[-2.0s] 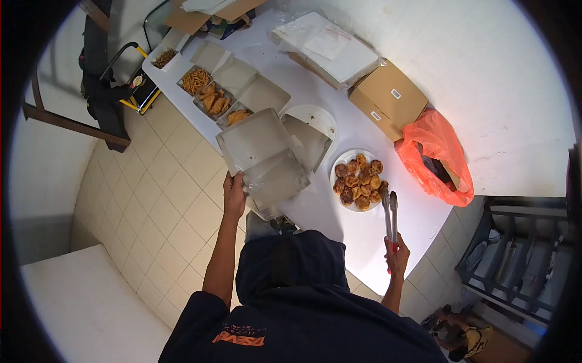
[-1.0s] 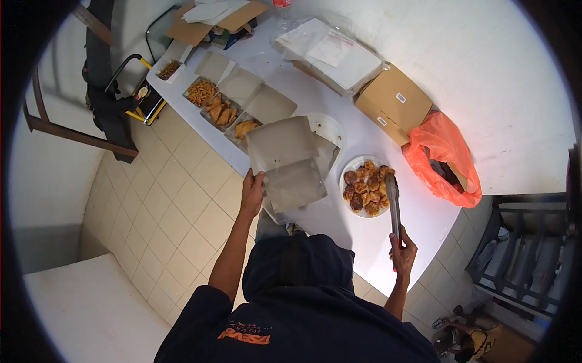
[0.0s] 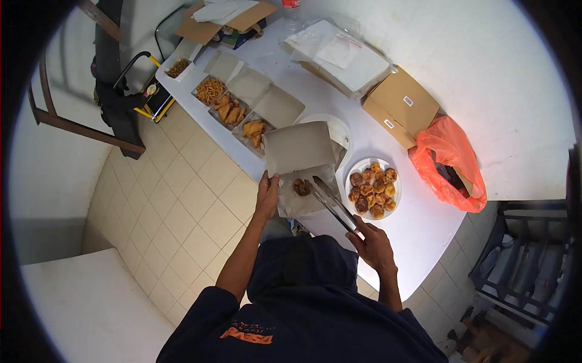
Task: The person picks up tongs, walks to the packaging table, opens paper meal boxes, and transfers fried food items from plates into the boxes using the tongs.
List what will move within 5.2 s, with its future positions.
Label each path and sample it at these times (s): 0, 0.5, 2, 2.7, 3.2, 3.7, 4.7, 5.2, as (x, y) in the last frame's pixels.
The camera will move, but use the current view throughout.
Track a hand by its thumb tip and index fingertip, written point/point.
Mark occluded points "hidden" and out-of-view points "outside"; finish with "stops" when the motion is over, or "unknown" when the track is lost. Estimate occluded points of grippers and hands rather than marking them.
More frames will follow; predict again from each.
metal tongs with red handle: (337, 208) (381, 197) (398, 211) (347, 212) (406, 222) (400, 222) (342, 214) (379, 203)
open paper meal box: (302, 169) (297, 167) (299, 168) (298, 166) (290, 166) (292, 168) (295, 169) (291, 167)
browned round fried piece: (390, 175) (390, 175) (388, 175) (291, 193) (283, 193) (285, 195) (290, 194) (284, 193)
golden yellow fried piece: (390, 190) (390, 190) (390, 190) (390, 190) (390, 190) (391, 190) (310, 181) (304, 181)
right hand: (348, 237)/(355, 218) (381, 228)/(391, 211) (397, 224)/(398, 217) (354, 234)/(360, 219) (405, 233)/(409, 227) (399, 232)/(399, 230) (352, 237)/(354, 225) (382, 233)/(388, 218)

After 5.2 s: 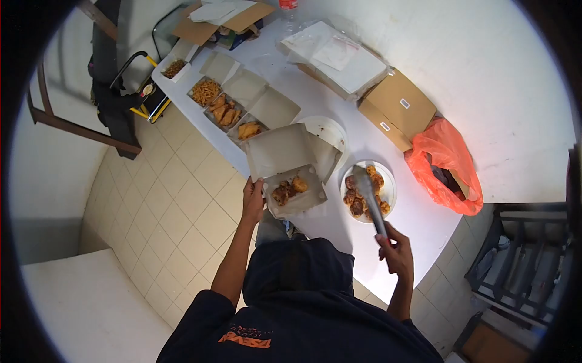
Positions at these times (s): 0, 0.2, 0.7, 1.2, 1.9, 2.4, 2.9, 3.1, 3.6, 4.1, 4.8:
metal tongs with red handle: (374, 207) (399, 221) (388, 220) (391, 221) (327, 212) (396, 216) (389, 217) (392, 217) (385, 175) (377, 169) (378, 170)
open paper meal box: (286, 170) (283, 166) (282, 167) (288, 169) (298, 170) (285, 168) (282, 169) (281, 170) (281, 171) (280, 172) (287, 169)
golden round fried piece: (385, 207) (385, 207) (383, 198) (382, 190) (288, 197) (282, 194) (279, 196) (278, 196) (278, 198) (277, 198) (282, 195)
small browned fried piece: (371, 170) (371, 170) (371, 170) (371, 170) (371, 170) (371, 170) (365, 160) (361, 152) (360, 146) (362, 147) (365, 150)
left hand: (261, 178)/(263, 173) (258, 176)/(260, 170) (258, 177)/(260, 171) (264, 176)/(266, 171) (271, 176)/(274, 169) (261, 177)/(263, 170) (257, 178)/(259, 172) (256, 179)/(259, 173) (257, 180)/(260, 175) (257, 181)/(259, 175) (262, 177)/(265, 172)
right hand: (377, 237)/(383, 222) (396, 237)/(401, 228) (389, 233)/(391, 229) (391, 232)/(393, 226) (338, 237)/(344, 222) (395, 230)/(394, 230) (392, 224)/(386, 228) (396, 225)/(391, 230) (391, 195)/(399, 182) (382, 185)/(387, 177) (383, 190)/(387, 185)

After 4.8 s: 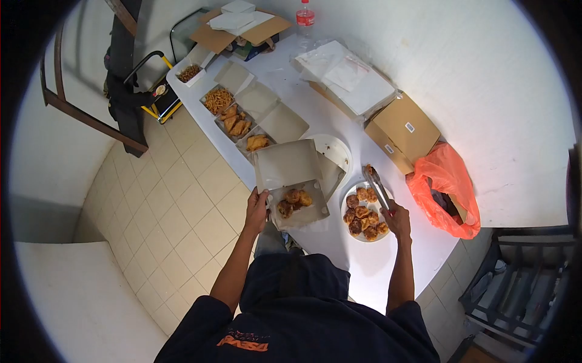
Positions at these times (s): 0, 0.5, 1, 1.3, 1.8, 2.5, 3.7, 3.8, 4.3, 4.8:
metal tongs with red handle: (379, 191) (380, 193) (337, 225) (352, 224) (388, 216) (396, 227) (390, 223) (390, 224) (390, 229) (386, 229)
small browned fried piece: (368, 171) (368, 171) (311, 201) (301, 213) stops
right hand: (382, 210)/(387, 206) (382, 210)/(385, 201) (349, 247)/(352, 232) (357, 248)/(364, 230) (394, 240)/(404, 223) (402, 240)/(401, 234) (393, 242)/(398, 230) (393, 244)/(398, 232) (393, 247)/(396, 235) (386, 245)/(390, 235)

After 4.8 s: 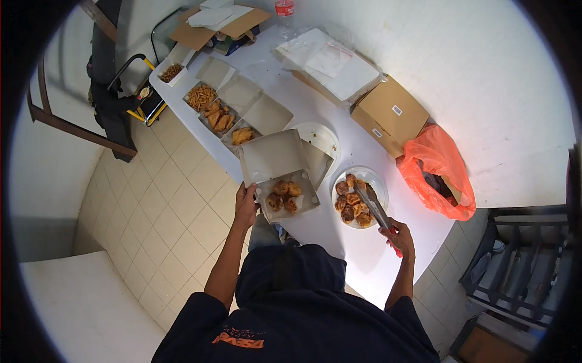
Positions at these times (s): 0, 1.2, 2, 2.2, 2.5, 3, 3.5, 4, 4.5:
metal tongs with red handle: (379, 214) (376, 197) (380, 201) (371, 202) (335, 216) (386, 212) (364, 207) stops
reddish-brown fried piece: (351, 180) (357, 179) (365, 176) (350, 173) (305, 199) (296, 200) stops
right hand: (380, 231)/(384, 220) (381, 218)/(386, 206) (383, 220)/(388, 207) (378, 226)/(384, 210) (352, 240)/(354, 219) (390, 239)/(402, 220) (366, 231)/(377, 216) stops

